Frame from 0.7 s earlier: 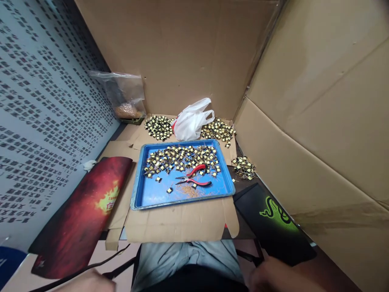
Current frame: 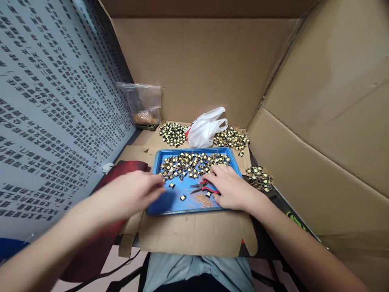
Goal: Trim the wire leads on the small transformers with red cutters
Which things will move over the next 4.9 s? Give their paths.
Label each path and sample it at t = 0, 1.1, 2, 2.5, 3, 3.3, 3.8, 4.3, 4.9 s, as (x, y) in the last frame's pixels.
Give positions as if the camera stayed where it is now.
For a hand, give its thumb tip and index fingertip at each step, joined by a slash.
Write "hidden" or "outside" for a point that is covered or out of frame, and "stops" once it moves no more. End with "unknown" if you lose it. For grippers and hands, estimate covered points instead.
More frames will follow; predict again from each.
red-handled cutters: (204, 187) (220, 166) (226, 177) (230, 177) (229, 177) (228, 178) (227, 179) (226, 178) (223, 173)
small yellow and black transformer: (183, 197) (204, 163) (205, 174) (207, 169) (207, 168) (208, 171) (209, 173) (207, 171) (200, 163)
left hand: (167, 190)/(160, 197) (206, 165)/(200, 162) (208, 177)/(206, 169) (203, 167)/(209, 158) (206, 167)/(211, 169) (208, 170)/(210, 172) (208, 169)/(213, 169) (207, 169)/(209, 169) (203, 163)/(197, 161)
right hand: (214, 193)/(205, 182) (213, 156)/(208, 151) (209, 167)/(207, 168) (212, 164)/(211, 166) (210, 166)/(209, 163) (212, 165)/(212, 167) (212, 166)/(211, 168) (211, 166)/(211, 163) (215, 165)/(213, 150)

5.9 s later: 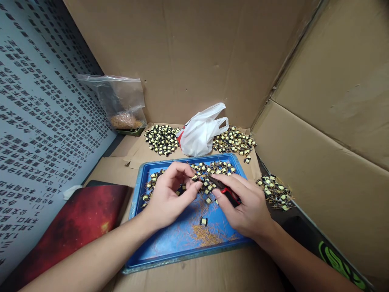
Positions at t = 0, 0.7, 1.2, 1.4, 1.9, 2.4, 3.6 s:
left hand: (201, 184)/(192, 179) (201, 183)/(194, 177) (200, 181)/(198, 175) (200, 182)/(199, 175) (200, 178)/(202, 172) (204, 183)/(203, 175) (203, 182)/(202, 175)

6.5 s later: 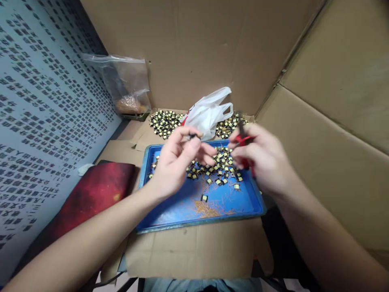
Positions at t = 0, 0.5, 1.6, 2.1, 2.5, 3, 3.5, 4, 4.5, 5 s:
red-handled cutters: (243, 140) (223, 160) hidden hidden hidden (223, 161) (219, 164) stops
small yellow and black transformer: (194, 137) (200, 150) (200, 153) (202, 154) (201, 152) (200, 154) (203, 156) (203, 160) (203, 161) (198, 154)
left hand: (203, 140)/(202, 138) (205, 154)/(203, 150) (208, 158)/(206, 155) (207, 157)/(206, 153) (205, 157)/(205, 152) (206, 159)/(201, 153) (208, 162)/(203, 156) (206, 164)/(204, 159) (207, 169)/(208, 167) (202, 159)/(197, 153)
right hand: (229, 150)/(227, 148) (217, 163)/(210, 154) unknown

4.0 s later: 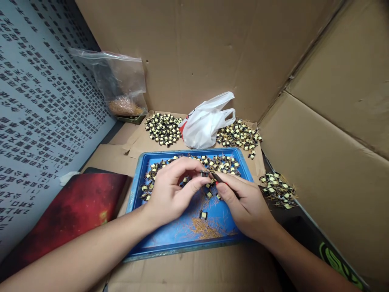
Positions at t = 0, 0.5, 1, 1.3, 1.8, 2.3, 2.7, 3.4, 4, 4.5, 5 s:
red-handled cutters: (222, 183) (223, 183) (225, 182) (227, 181) (234, 178) (225, 181) (227, 182) stops
small yellow and black transformer: (205, 174) (205, 177) (200, 168) (203, 172) (202, 174) (205, 175) stops
left hand: (209, 179)/(206, 173) (210, 187)/(211, 185) (204, 173)/(198, 166) (209, 180)/(203, 173) (208, 183)/(203, 177) (209, 183)/(206, 175) (209, 185)/(206, 176) stops
right hand: (217, 184)/(206, 174) (222, 181)/(211, 174) (219, 185)/(212, 173) (223, 185)/(215, 172) (228, 177)/(221, 167) (222, 186)/(213, 174) (223, 187)/(214, 175) stops

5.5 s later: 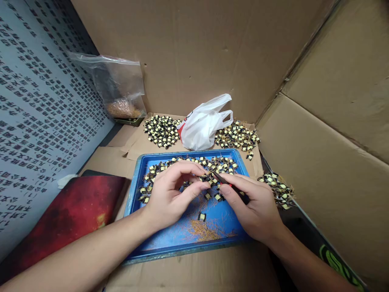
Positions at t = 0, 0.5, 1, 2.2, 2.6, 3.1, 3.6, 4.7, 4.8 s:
red-handled cutters: (226, 183) (223, 187) (222, 187) (225, 176) (220, 185) (222, 186) (229, 177) (230, 181) (237, 181)
small yellow and black transformer: (205, 178) (206, 180) (207, 184) (217, 207) (200, 176) (208, 186) (212, 197) (211, 192) (212, 192)
left hand: (207, 187)/(204, 177) (208, 188)/(205, 178) (209, 190)/(207, 182) (217, 209)/(219, 207) (202, 182)/(199, 176) (208, 191)/(208, 185) (215, 206)/(217, 201) (206, 195)/(216, 188) (207, 195)/(217, 191)
right hand: (222, 186)/(214, 176) (219, 190)/(208, 183) (219, 191)/(207, 184) (221, 180)/(212, 178) (218, 189)/(206, 188) (221, 188)/(221, 205) (224, 177)/(215, 181) (222, 183)/(211, 176) (223, 183)/(213, 173)

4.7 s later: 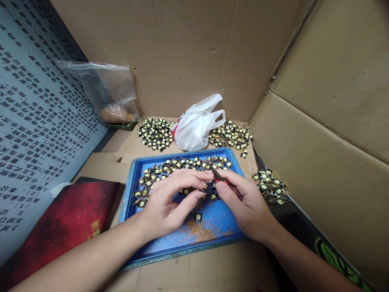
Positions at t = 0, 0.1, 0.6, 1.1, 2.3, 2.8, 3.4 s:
red-handled cutters: (222, 180) (228, 180) (226, 191) (226, 184) (227, 186) (224, 188) (223, 192)
small yellow and black transformer: (203, 192) (204, 192) (213, 198) (210, 191) (205, 189) (207, 195) (208, 202)
left hand: (199, 196)/(207, 189) (200, 196)/(208, 191) (203, 201)/(211, 207) (198, 195)/(210, 199) (202, 188)/(206, 189) (207, 197)/(199, 208) (208, 202)/(206, 205)
right hand: (213, 183)/(204, 177) (214, 183)/(206, 174) (216, 200)/(207, 199) (213, 190)/(207, 188) (210, 188)/(212, 194) (209, 191)/(216, 200) (207, 196)/(216, 205)

